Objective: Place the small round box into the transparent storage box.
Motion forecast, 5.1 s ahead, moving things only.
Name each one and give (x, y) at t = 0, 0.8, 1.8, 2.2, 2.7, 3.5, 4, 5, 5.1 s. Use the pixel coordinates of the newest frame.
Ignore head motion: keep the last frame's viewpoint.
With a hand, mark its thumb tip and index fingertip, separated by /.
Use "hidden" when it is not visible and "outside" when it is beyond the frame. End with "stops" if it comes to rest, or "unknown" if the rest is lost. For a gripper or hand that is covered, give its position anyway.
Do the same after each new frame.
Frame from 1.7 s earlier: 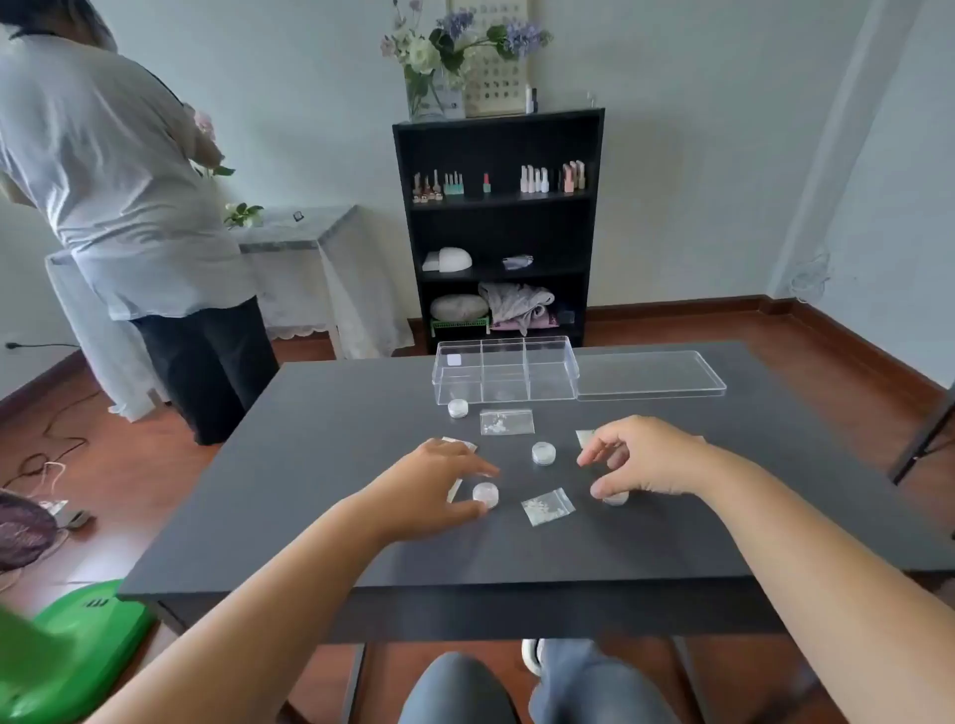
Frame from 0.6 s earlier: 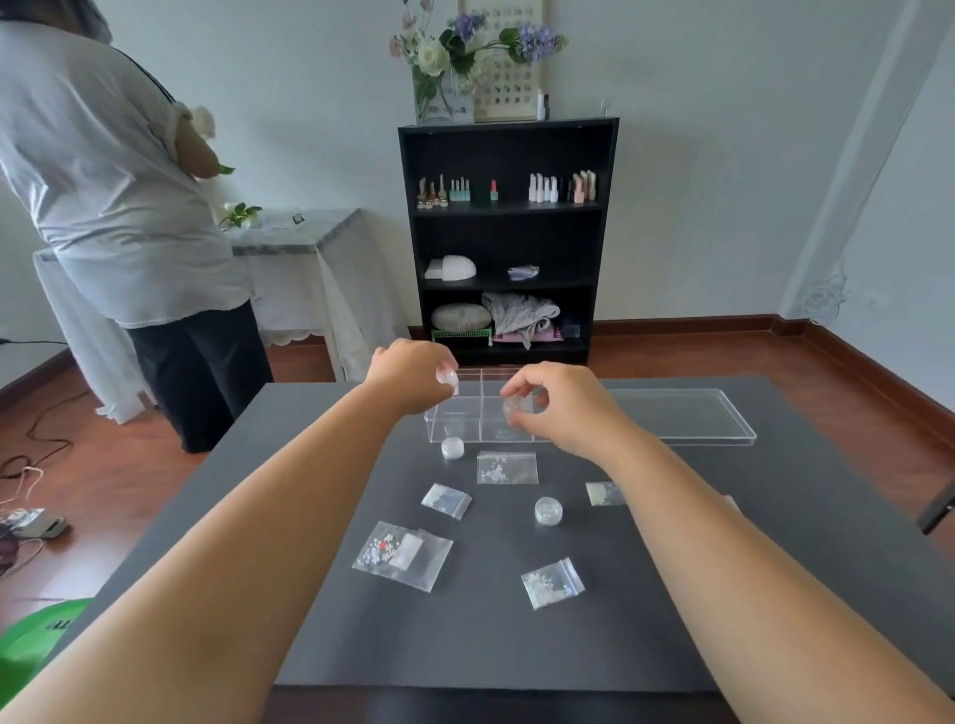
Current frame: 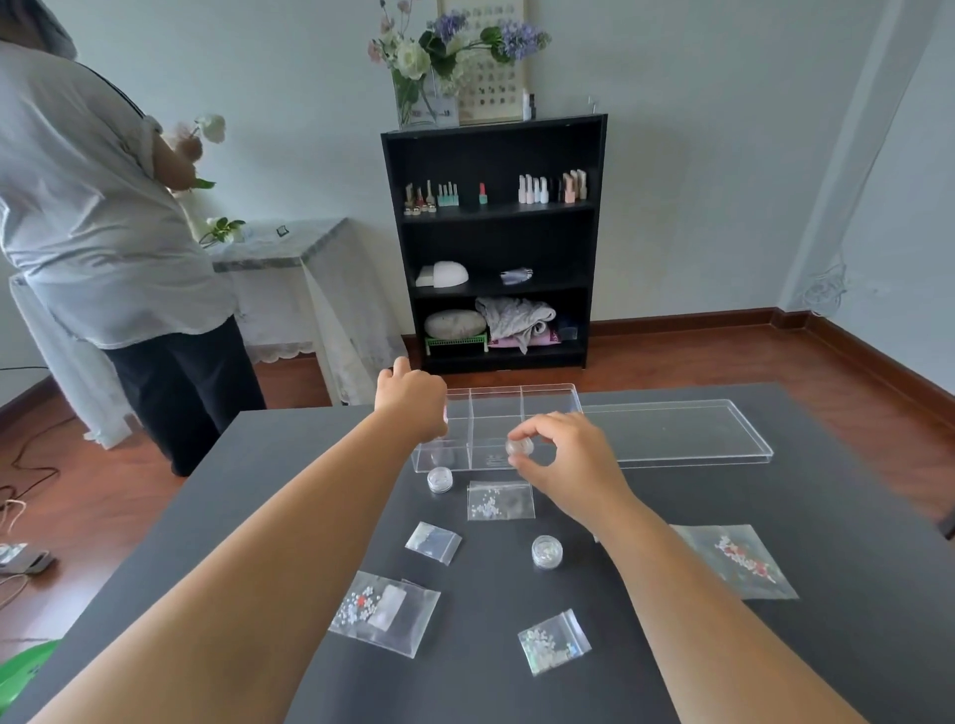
small round clear box: (519, 446) hidden (450, 424) stops
small round clear box: (440, 479) (440, 479) (440, 479) (438, 487) (435, 498) (431, 464) (429, 444) hidden hidden
small round clear box: (546, 552) (546, 552) (546, 552) (546, 552) (551, 551) (551, 523) (552, 524) (442, 420) (440, 429)
left hand: (439, 419)/(435, 413) (417, 452)/(425, 432) (417, 456)/(418, 436) (456, 487)/(456, 479) (440, 494)/(438, 488) (441, 440)/(428, 424) (434, 446)/(420, 428) (416, 469)/(423, 428) (415, 471)/(422, 427)
right hand: (512, 452)/(510, 440) (447, 421)/(443, 423) (497, 418)/(479, 418) (525, 564)/(526, 539) (532, 570)/(529, 545) (532, 536)/(539, 520) (532, 536)/(541, 522) (442, 427)/(425, 384) (441, 442)/(424, 405)

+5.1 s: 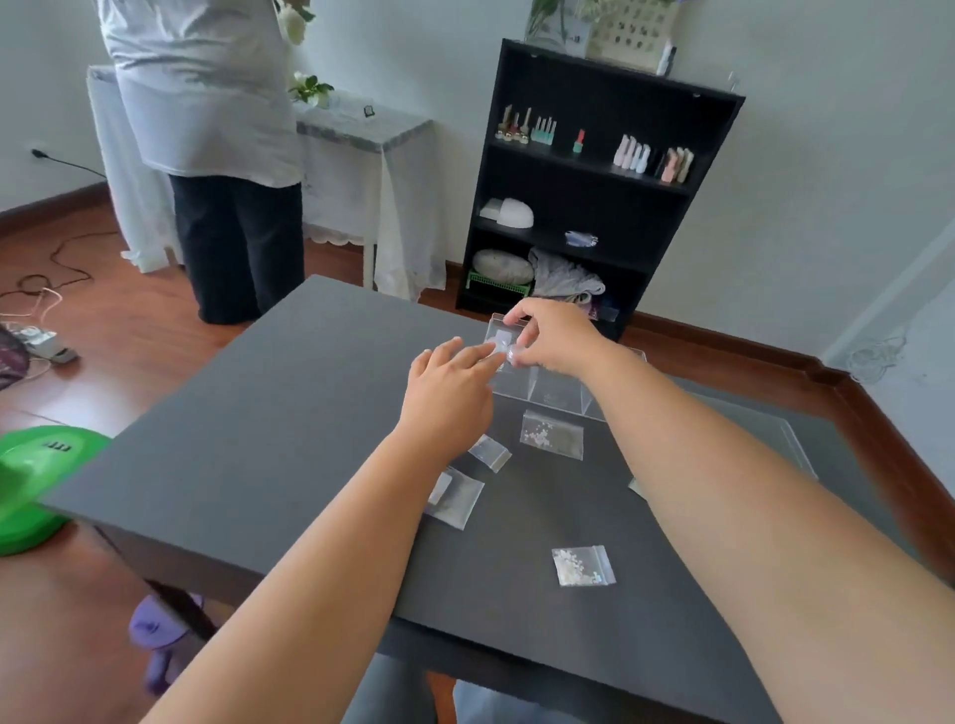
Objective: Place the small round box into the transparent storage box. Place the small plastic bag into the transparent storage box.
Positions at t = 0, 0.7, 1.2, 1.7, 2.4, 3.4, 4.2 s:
labeled plastic bag of multicolored beads: (452, 497) (452, 497) (452, 497) (452, 497) (474, 471) (568, 376) (565, 391)
plastic bag of white decorations: (552, 434) (552, 434) (552, 434) (552, 434) (569, 435) (617, 424) (618, 346)
left hand: (486, 382)/(502, 345) (493, 386)/(501, 340) (496, 387)/(504, 340) (481, 425)/(479, 424) (480, 458)/(488, 464) (564, 344)/(581, 333) (535, 398)/(545, 364)
right hand: (512, 365)/(505, 326) (497, 369)/(512, 370) (504, 359)/(507, 364) (556, 414)/(546, 407) (561, 454)/(557, 416) (607, 429)/(603, 436) (606, 357)/(618, 340)

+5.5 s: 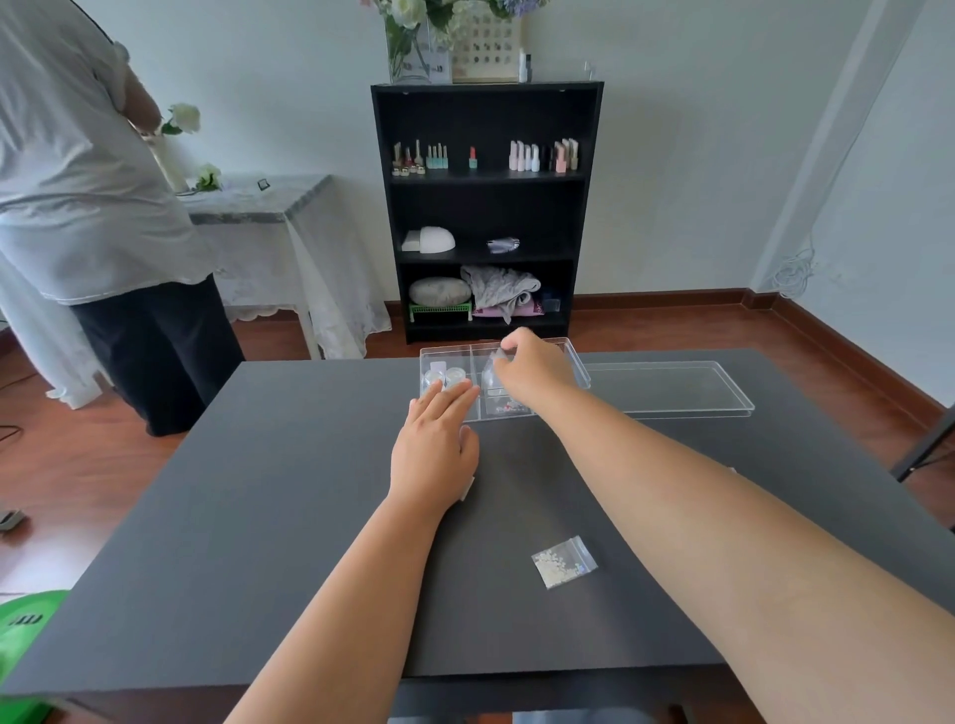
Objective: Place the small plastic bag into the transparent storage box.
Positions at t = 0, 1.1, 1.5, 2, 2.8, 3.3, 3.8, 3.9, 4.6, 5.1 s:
plastic bag of white decorations: (497, 373) (504, 393) (504, 393) (504, 393) hidden hidden hidden hidden hidden hidden
plastic bag of red and white decorations: hidden (726, 505) (713, 463) (515, 332) (502, 370) (496, 383) (500, 384) stops
small plastic zip bag: (467, 488) (467, 488) (467, 488) (467, 488) (467, 488) (467, 488) (467, 488) (467, 488) (452, 484) (481, 467)
left hand: (461, 425)/(474, 386) (468, 430)/(475, 387) (468, 428)/(476, 385) (469, 428)/(477, 385) (465, 423)/(473, 380) (467, 421)/(475, 380) (467, 423)/(476, 382) (463, 423)/(475, 385) (451, 483)/(457, 459) (483, 467)/(479, 453)
right hand: (504, 356)/(501, 350) (699, 519)/(695, 465) (711, 433)/(710, 453) (526, 317)/(521, 310) (513, 365)/(496, 350) (489, 379)/(489, 381) (488, 391)/(490, 393) (500, 356)/(490, 366) (598, 447)/(611, 430) (600, 477)/(610, 440)

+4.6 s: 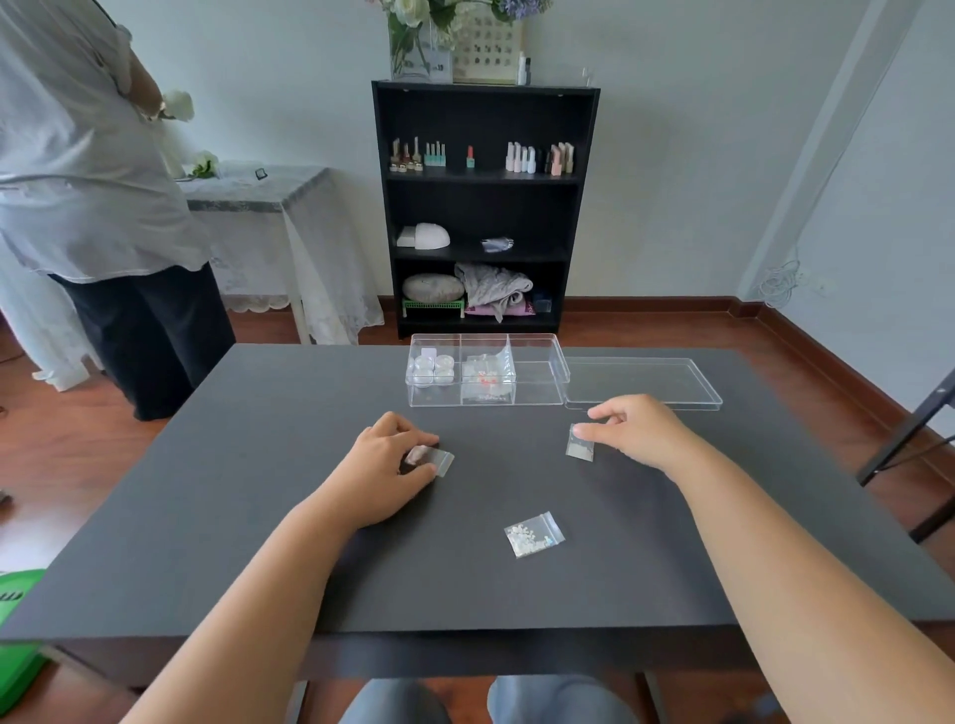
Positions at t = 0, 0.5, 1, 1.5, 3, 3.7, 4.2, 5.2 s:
small plastic zip bag: (433, 460) (458, 443) (534, 341) (531, 388) (531, 388) (531, 388) hidden hidden
small plastic zip bag: (580, 442) (586, 450) (585, 455) (586, 456) (539, 359) (534, 389) (534, 389) hidden
small zip bag of white beads: (534, 534) (534, 534) (534, 534) (534, 534) (534, 534) (534, 534) (530, 532) (541, 378)
left hand: (433, 461)/(440, 440) (463, 446)/(460, 433) (533, 329)/(538, 339) (514, 347)/(541, 370) (462, 410)/(459, 366) (457, 417)/(458, 369) stops
right hand: (573, 431)/(586, 418) (574, 460)/(585, 427) (576, 459)/(585, 434) (578, 463)/(589, 442) (550, 344)/(538, 348) (538, 374)/(530, 356) (548, 545)/(542, 514) (546, 359)/(532, 364)

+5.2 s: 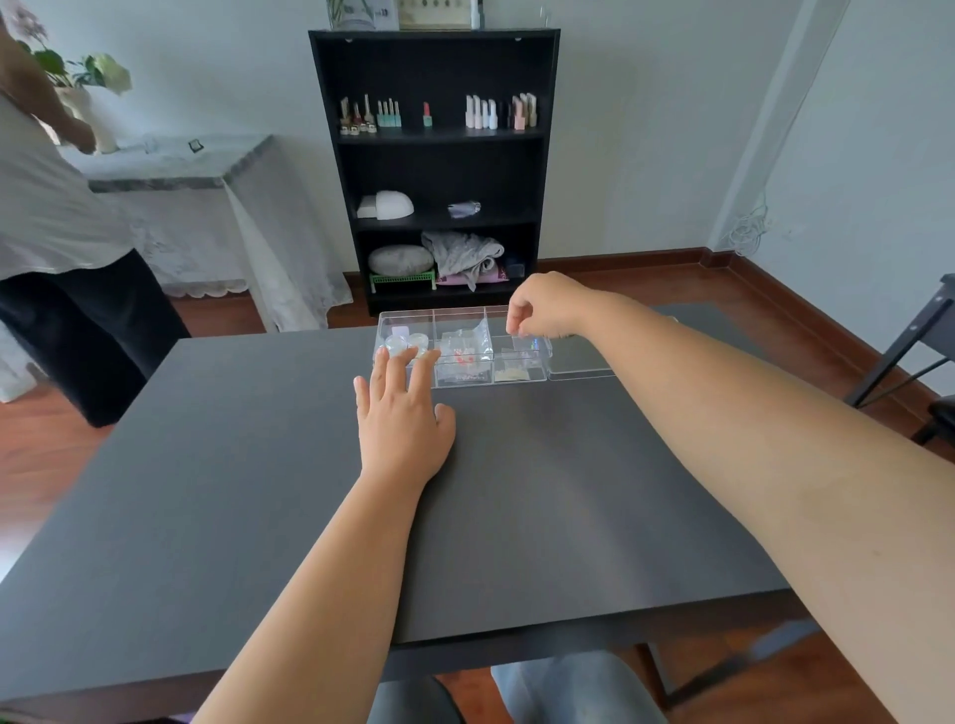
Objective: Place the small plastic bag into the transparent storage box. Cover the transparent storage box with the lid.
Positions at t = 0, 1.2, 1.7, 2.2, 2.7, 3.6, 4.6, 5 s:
transparent rectangular lid: (597, 354) (597, 354) (660, 354) (692, 381) (624, 316) (458, 321) (460, 326) (461, 331)
left hand: (432, 404)/(431, 351) (589, 398)/(584, 353) (601, 400)/(592, 358) (617, 403)/(594, 369) (554, 349)/(513, 300) (395, 347)/(360, 322) (403, 355)/(367, 326) (401, 369)/(385, 343)
right hand: (524, 330)/(510, 337) (707, 345)/(716, 335) (722, 358)/(713, 366) (764, 392)/(754, 403) (699, 354)/(707, 331) (538, 343)/(545, 321) stops

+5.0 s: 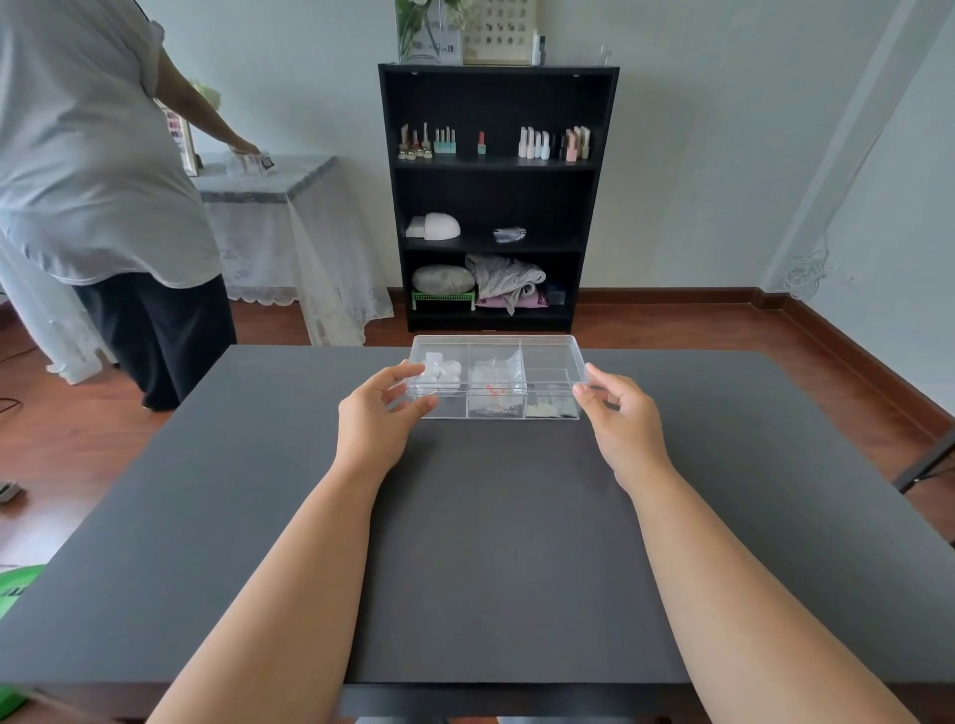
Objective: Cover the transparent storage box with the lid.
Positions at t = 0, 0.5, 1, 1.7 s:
transparent rectangular lid: (497, 361) (496, 363) (504, 348) (512, 335)
transparent three-compartment storage box: (495, 381) (495, 381) (503, 366) (511, 353)
left hand: (434, 395)/(421, 368) (452, 404)/(449, 371) (445, 393)/(465, 358) (457, 395)/(473, 340)
right hand: (580, 384)/(586, 364) (555, 405)/(549, 377) (566, 402)/(552, 365) (563, 396)/(554, 353)

